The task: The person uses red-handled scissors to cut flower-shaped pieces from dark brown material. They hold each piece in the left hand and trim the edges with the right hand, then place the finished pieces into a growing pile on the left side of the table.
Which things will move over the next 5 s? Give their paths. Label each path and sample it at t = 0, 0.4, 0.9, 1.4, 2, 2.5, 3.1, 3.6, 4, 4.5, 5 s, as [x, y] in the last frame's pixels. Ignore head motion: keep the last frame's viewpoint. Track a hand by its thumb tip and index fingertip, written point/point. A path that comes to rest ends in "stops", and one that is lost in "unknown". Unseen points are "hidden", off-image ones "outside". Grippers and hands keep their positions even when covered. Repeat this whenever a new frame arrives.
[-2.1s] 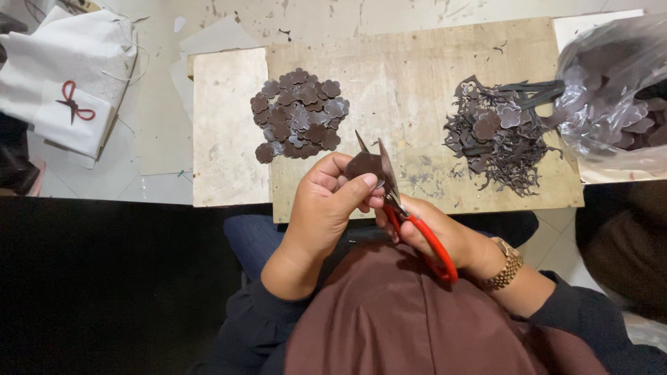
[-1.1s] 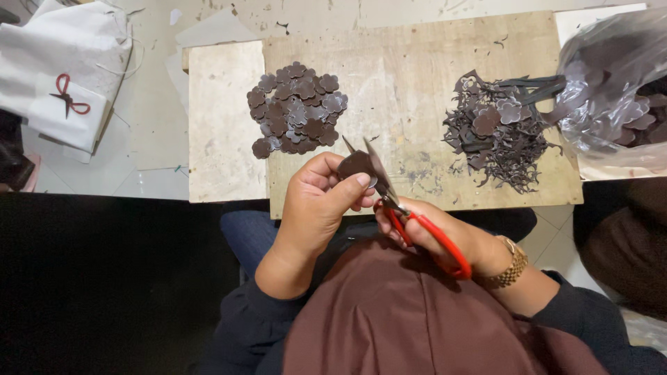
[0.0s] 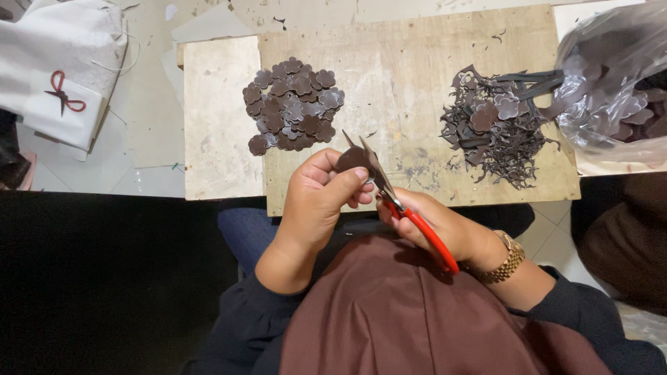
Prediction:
large red-handled scissors: [394, 203] [400, 198] [400, 200] [400, 198] [400, 196] [400, 195] [398, 194] [399, 188] [395, 197] stops
dark brown flower-shaped piece: [354, 161] [366, 165] [364, 166] [370, 173] [371, 170] [365, 168] [360, 165] [349, 160] [351, 164] [351, 165] [351, 170]
left hand: [359, 172]/[358, 172] [367, 173]/[367, 171] [361, 166]/[358, 162] [366, 172]/[366, 170] [365, 170]/[364, 169] [360, 165]/[358, 165] [357, 160]/[355, 162] [352, 160]/[351, 155] [355, 163]/[352, 162] [356, 164]/[351, 164] [361, 168]/[356, 166]
right hand: [403, 226]/[387, 224] [415, 220]/[372, 207] [414, 219]/[368, 203] [415, 213]/[370, 206] [409, 209]/[366, 198] [408, 206]/[395, 221] [401, 207]/[397, 222] [405, 200]/[391, 213] [397, 217]/[386, 219] [403, 206]/[390, 222] [398, 220]/[387, 222]

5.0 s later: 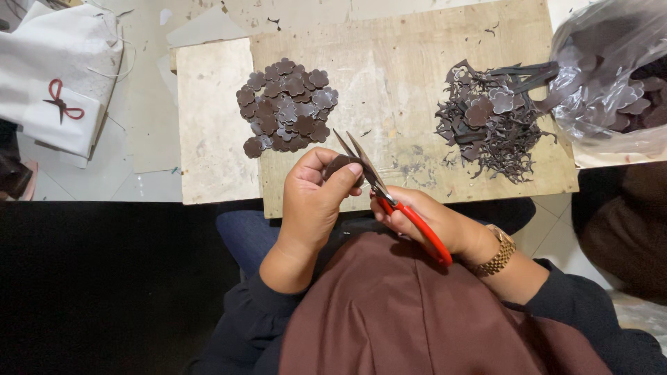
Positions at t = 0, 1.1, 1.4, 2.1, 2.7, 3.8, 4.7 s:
dark brown flower-shaped piece: [344, 170] [341, 163] [341, 162] [338, 162] [339, 159] [340, 161] [346, 150]
left hand: [353, 168]/[349, 166] [351, 165]/[348, 161] [352, 165]/[347, 163] [349, 166]/[342, 161] [349, 163]/[341, 153] [350, 167]/[334, 152] [349, 163]/[354, 166]
right hand: [391, 219]/[381, 221] [401, 206]/[389, 223] [394, 214]/[385, 223] [389, 210]/[395, 222] [390, 214]/[387, 218] [392, 216]/[389, 222] [397, 197]/[380, 214]

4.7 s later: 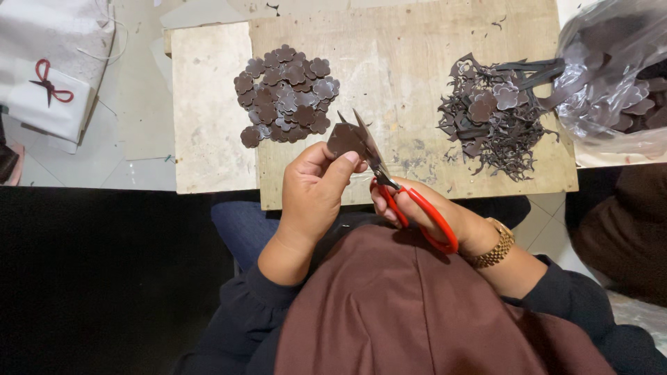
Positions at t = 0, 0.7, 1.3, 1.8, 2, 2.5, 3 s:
right hand: [399, 192]/[380, 209] [399, 198]/[381, 215] [391, 195]/[373, 211] [390, 195]/[373, 211] [388, 195]/[373, 212] [390, 196]/[365, 208] [392, 202]/[361, 206]

